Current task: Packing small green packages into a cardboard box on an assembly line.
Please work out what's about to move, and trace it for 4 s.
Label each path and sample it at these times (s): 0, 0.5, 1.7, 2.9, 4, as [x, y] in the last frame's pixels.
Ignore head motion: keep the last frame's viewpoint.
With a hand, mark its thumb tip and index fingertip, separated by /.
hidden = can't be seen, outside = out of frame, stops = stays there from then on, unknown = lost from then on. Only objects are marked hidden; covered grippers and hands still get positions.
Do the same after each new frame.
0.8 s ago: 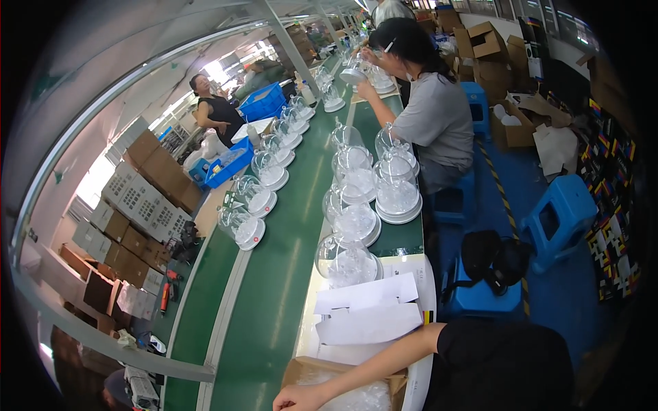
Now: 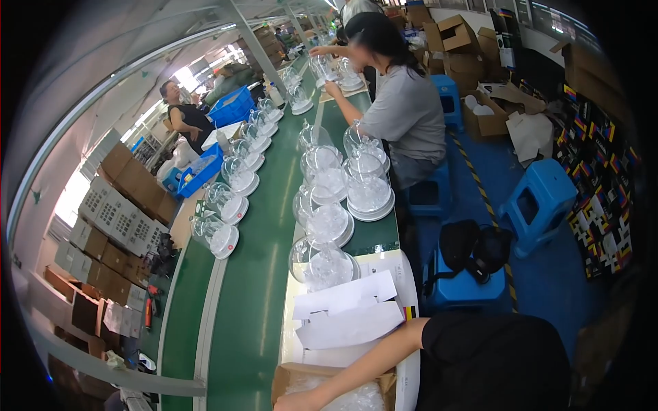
left hand: outside outside [262, 408]/[260, 407] [261, 410]/[257, 410] [266, 408]/[263, 408]
right hand: outside outside [263, 407]/[264, 405] [263, 408]/[264, 407] [267, 407]/[273, 404]

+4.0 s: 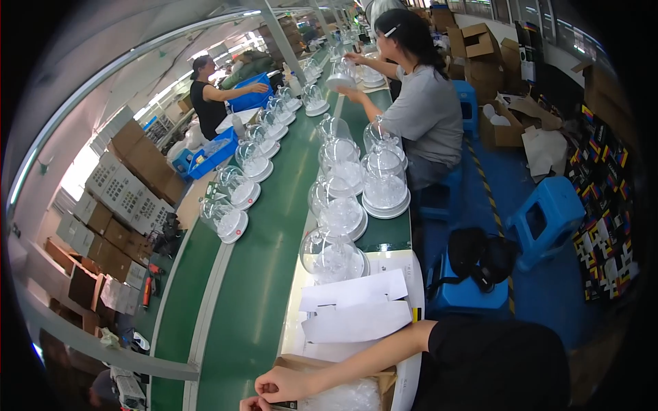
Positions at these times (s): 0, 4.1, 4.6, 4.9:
right hand: [263, 398]/[268, 395] outside outside outside

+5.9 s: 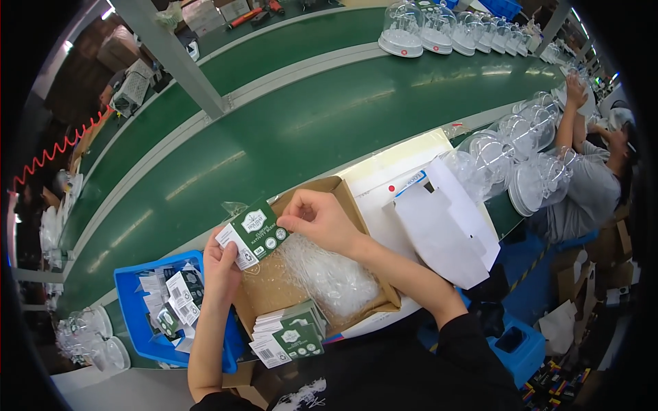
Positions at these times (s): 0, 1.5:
green and white hang tag: [252, 234] [246, 285]
left hand: [234, 241]/[232, 227] [248, 253]/[253, 255]
right hand: [280, 223]/[292, 223] [273, 229]/[279, 229]

